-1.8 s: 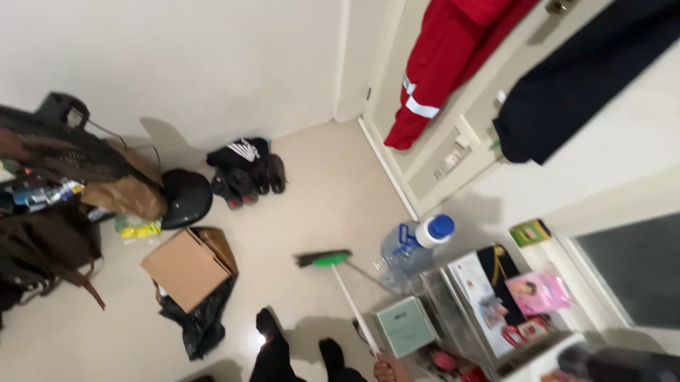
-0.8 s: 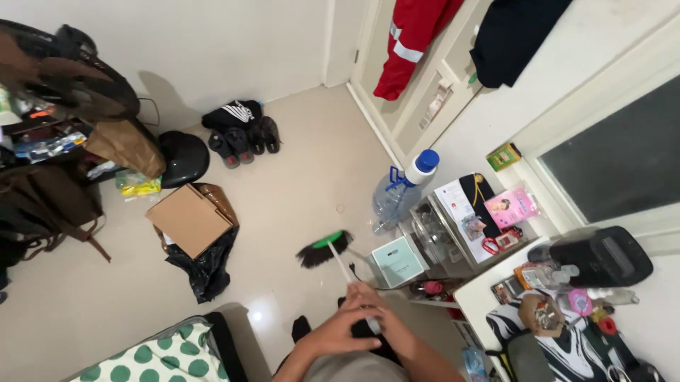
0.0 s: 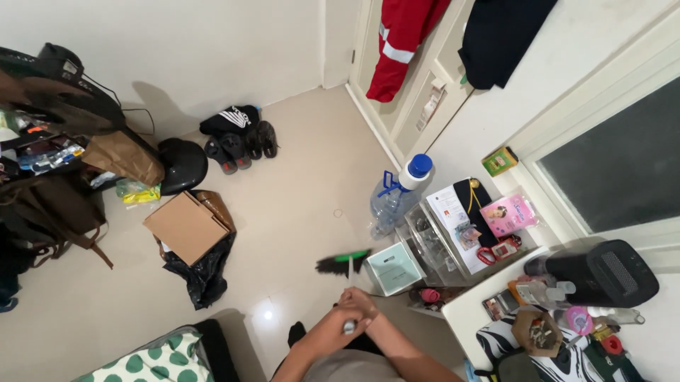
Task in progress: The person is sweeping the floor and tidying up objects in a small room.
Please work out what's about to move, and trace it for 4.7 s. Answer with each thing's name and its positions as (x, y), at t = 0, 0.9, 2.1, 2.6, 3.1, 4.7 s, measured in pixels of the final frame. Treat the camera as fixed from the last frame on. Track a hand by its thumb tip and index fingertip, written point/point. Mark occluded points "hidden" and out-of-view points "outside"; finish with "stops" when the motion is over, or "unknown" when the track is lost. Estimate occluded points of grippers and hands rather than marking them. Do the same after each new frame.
green broom with white handle: (351, 273) (343, 264) (339, 268) (347, 239) (362, 220) (302, 193)
left hand: (368, 324)/(359, 326) (354, 314)/(358, 307) (357, 333)/(356, 329) (368, 289)/(369, 285) (385, 275)/(383, 272) (302, 243)/(301, 241)
right hand: (343, 288)/(346, 294) (334, 283)/(336, 292) (345, 290)/(343, 296) (347, 259)/(348, 264) (362, 248)/(365, 253) (309, 222)/(310, 225)

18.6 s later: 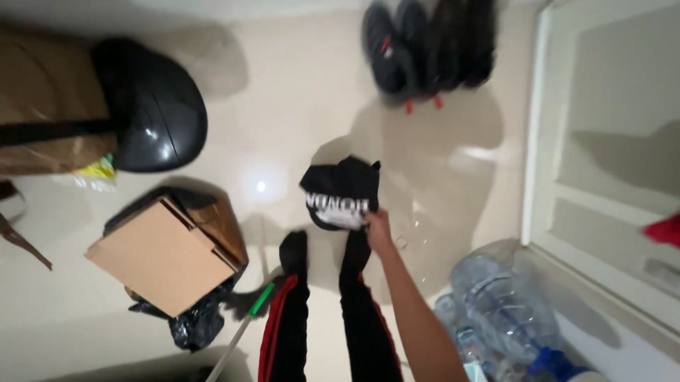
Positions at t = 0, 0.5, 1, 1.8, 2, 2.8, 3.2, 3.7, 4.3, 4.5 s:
black Honda drawstring bag: (341, 194) outside hidden hidden hidden hidden hidden hidden hidden hidden
right hand: (366, 214)/(362, 211) outside unknown

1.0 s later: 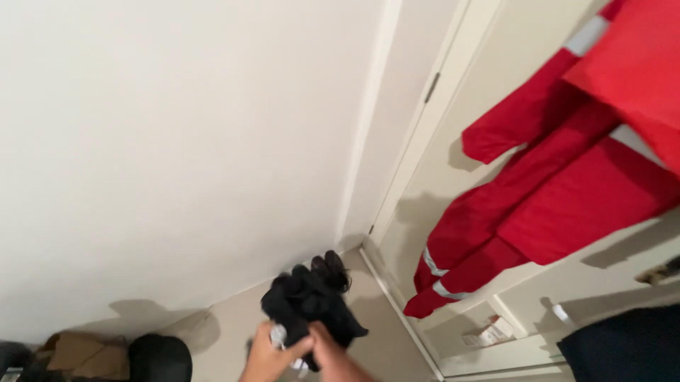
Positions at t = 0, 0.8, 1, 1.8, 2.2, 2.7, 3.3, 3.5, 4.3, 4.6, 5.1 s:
green broom with white handle: (278, 337) (277, 266) (289, 304) (342, 313) (342, 310) (305, 316) (277, 286) (291, 223) (236, 242) (254, 256) (348, 321)
black Honda drawstring bag: (311, 316) (324, 303) (348, 303) (421, 321) (490, 290) (460, 274) (423, 296) (442, 296) (487, 302) (458, 372) outside
left hand: (305, 349)/(298, 337) (314, 271)/(316, 268) (318, 252)/(307, 260) (363, 379)/(359, 292) (387, 355)/(382, 296) (334, 244)/(340, 233) (332, 239)/(319, 209) (328, 237)/(321, 205) (261, 206)/(267, 211) (286, 234)/(293, 233) (428, 267)/(439, 269)
right hand: outside/(309, 345) (364, 312)/(371, 304) (441, 291)/(436, 292) (541, 296)/(583, 219) outside outside outside outside outside outside outside/(541, 284)

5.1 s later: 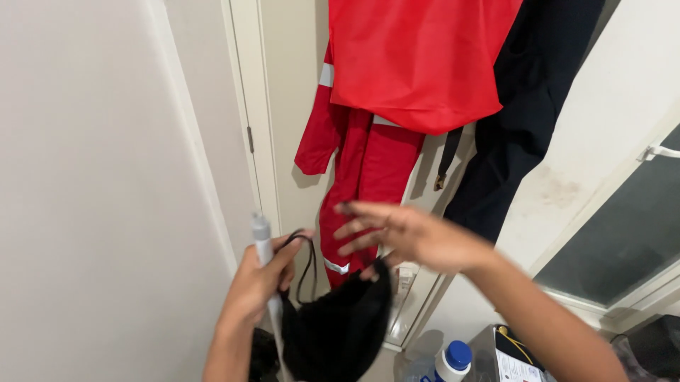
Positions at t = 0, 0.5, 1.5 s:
green broom with white handle: (275, 313) (302, 303) (261, 322)
black Honda drawstring bag: (337, 329) (344, 324) (357, 290)
left hand: (298, 244)/(309, 242) (329, 252)/(335, 248) (294, 262)/(298, 270)
right hand: (377, 237)/(340, 207) (336, 259)/(326, 216) (387, 213)/(386, 218)

